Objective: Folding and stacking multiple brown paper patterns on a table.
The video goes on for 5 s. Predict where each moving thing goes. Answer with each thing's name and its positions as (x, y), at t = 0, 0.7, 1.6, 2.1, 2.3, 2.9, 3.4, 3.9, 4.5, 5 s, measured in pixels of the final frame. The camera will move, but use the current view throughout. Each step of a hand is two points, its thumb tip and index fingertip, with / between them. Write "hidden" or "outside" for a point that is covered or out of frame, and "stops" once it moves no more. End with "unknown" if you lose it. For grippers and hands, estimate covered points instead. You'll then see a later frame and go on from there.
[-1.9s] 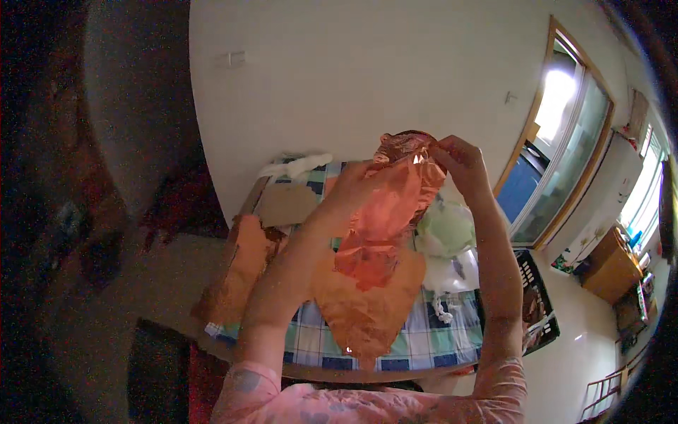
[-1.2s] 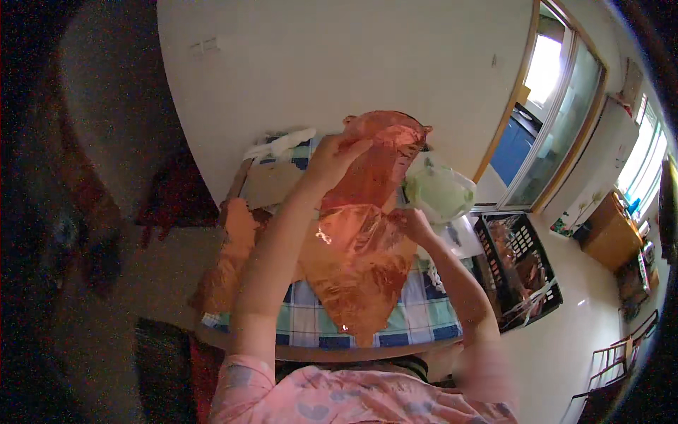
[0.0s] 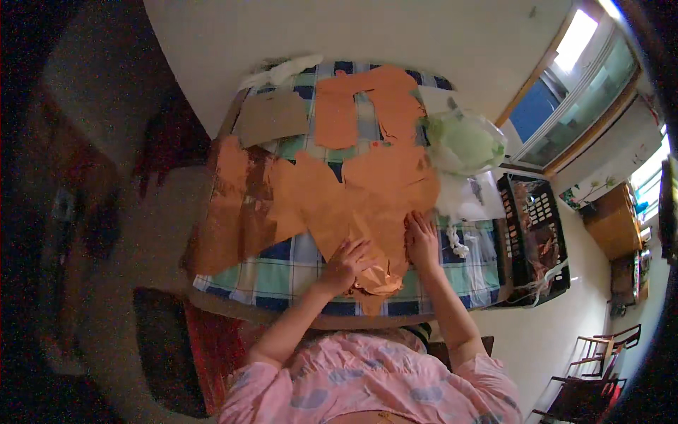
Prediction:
left hand: (362, 265)/(373, 258) (380, 259)/(388, 236) (381, 263)/(385, 236) (380, 261)/(382, 235) (379, 258)/(379, 239) (384, 223)/(386, 203) stops
right hand: (411, 233)/(410, 216) (406, 231)/(405, 217) (419, 210)/(413, 205) (397, 239)/(393, 225) (398, 241)/(392, 223) (405, 221)/(402, 206) (410, 162)/(415, 159) (406, 160)/(412, 161) (379, 321)/(373, 309) (377, 311)/(373, 305)

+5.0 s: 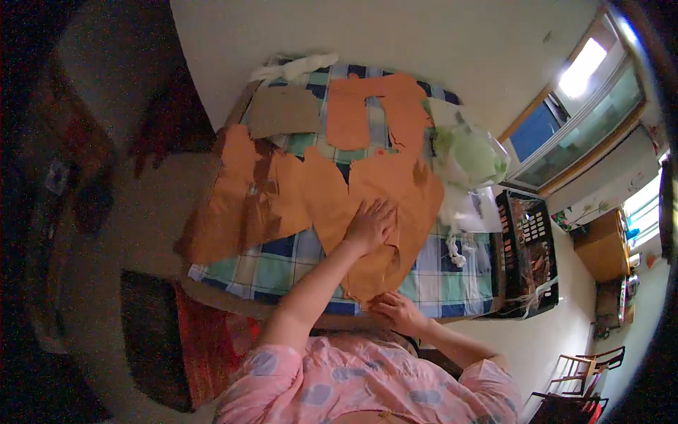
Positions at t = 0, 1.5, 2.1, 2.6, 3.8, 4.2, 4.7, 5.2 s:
right hand: (376, 317)/(373, 310) (379, 318)/(379, 314) (377, 320)/(377, 317) (426, 191)/(427, 186) (415, 198)/(415, 187) (396, 193)/(408, 171) (394, 200)/(397, 191) (392, 213)/(390, 200)

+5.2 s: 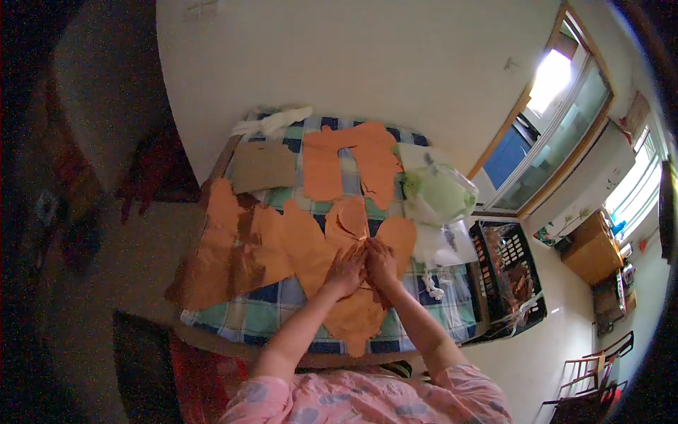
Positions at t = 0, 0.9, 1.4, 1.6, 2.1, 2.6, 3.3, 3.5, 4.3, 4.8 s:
copper foil figure-shaped cutout: (355, 263) (351, 261) (356, 264) (356, 265) (350, 266) (359, 291) (354, 301) stops
copper foil heart-shaped sheet: (323, 271) (323, 271) (323, 271) (351, 276) (343, 273) (352, 264) (351, 265) (340, 266) stops
left hand: (364, 268)/(364, 249) (354, 223)/(357, 211) (360, 256)/(360, 239) (363, 257)/(361, 240) (360, 256)/(357, 238) (368, 257)/(368, 237) (344, 221)/(336, 203) (359, 253)/(363, 238) (362, 260)/(364, 243) (363, 262)/(364, 245)
right hand: (367, 257)/(364, 245) (358, 262)/(360, 246) (367, 260)/(369, 248) (400, 272)/(411, 260) (382, 253)/(386, 243) (374, 264)/(376, 247) (369, 271)/(368, 251) (365, 270)/(362, 251) (377, 303)/(368, 294) (384, 326)/(373, 318)

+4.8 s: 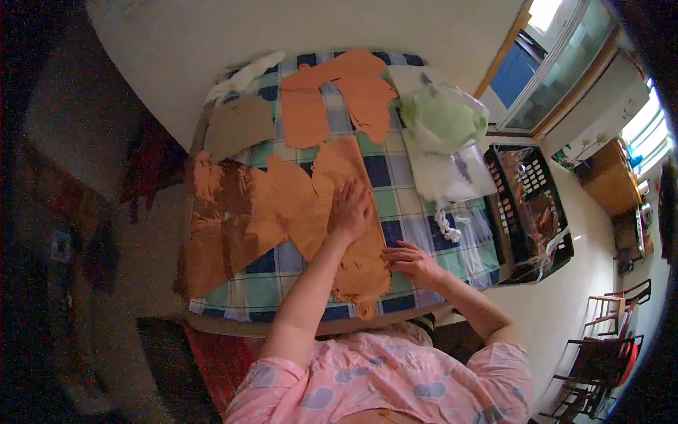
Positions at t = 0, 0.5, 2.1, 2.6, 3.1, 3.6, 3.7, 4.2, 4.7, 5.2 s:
copper foil heart-shaped sheet: (339, 220) (339, 218) (340, 220) (343, 221) (353, 218) (353, 218) (354, 218) (351, 222) stops
left hand: (369, 206)/(366, 186) (368, 204)/(364, 183) (285, 224)/(287, 221) (327, 212)/(323, 203) (344, 202)/(335, 184) (348, 208)/(335, 189) (348, 208)/(334, 189) (347, 273)/(346, 239) (336, 290)/(336, 271) (339, 209)/(328, 190)
right hand: (400, 274)/(387, 267) (405, 284)/(392, 276) (374, 194)/(367, 179) (364, 188)/(361, 182) (370, 194)/(361, 179) (367, 193)/(361, 173) (365, 193)/(360, 173) (356, 201)/(352, 186) stops

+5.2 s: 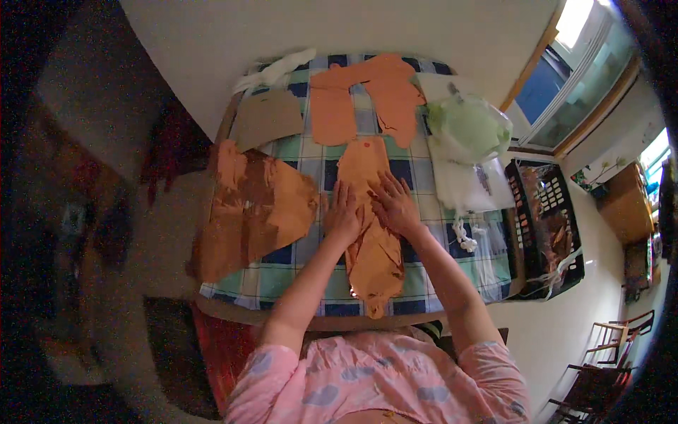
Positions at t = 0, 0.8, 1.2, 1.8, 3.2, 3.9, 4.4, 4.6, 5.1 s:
brown cardboard sheet: (269, 118) (269, 118) (269, 118) (269, 118) (269, 118) (272, 115) (348, 193) (368, 226) (372, 227)
left hand: (360, 206)/(351, 186) (357, 263)/(353, 237) (346, 297)/(351, 275) (348, 231)/(347, 211) (325, 165)/(318, 150) (275, 133)/(275, 129) (337, 227)/(339, 215) (363, 256)/(361, 233) (366, 250)/(363, 228)
right hand: (377, 203)/(373, 185) (377, 201)/(374, 183) (378, 200)/(375, 182) (381, 197)/(380, 179) (377, 203)/(378, 181) (381, 201)/(382, 178) (397, 184)/(400, 167) (396, 213)/(404, 188) (397, 226)/(399, 206)

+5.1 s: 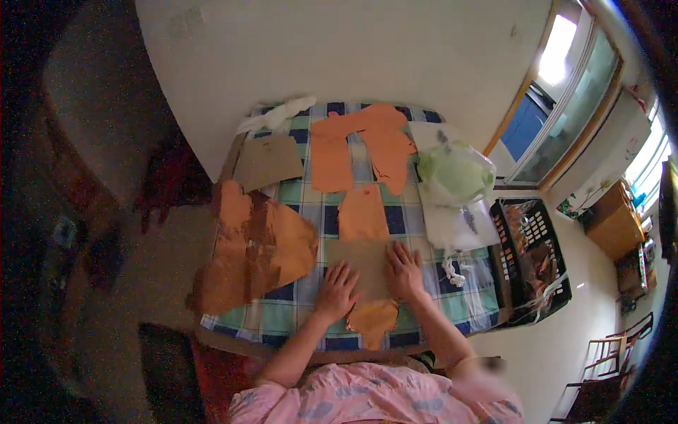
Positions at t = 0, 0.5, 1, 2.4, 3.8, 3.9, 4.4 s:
copper foil figure-shaped cutout: (372, 314) (372, 314) (372, 314) (367, 301) (376, 292) stops
copper foil heart-shaped sheet: (364, 225) (364, 225) (362, 226) (365, 270) stops
left hand: (359, 292)/(356, 271) (370, 287)/(365, 268) (366, 289)/(362, 269) (363, 294)/(360, 275) (366, 310)/(361, 280) (366, 309)/(361, 278) (361, 312)/(362, 280)
right hand: (388, 268)/(389, 250) (389, 268)/(390, 249) (380, 219)/(387, 217) (397, 273)/(388, 268) (387, 252)/(392, 241) (389, 255)/(392, 244) (388, 253)/(385, 241)

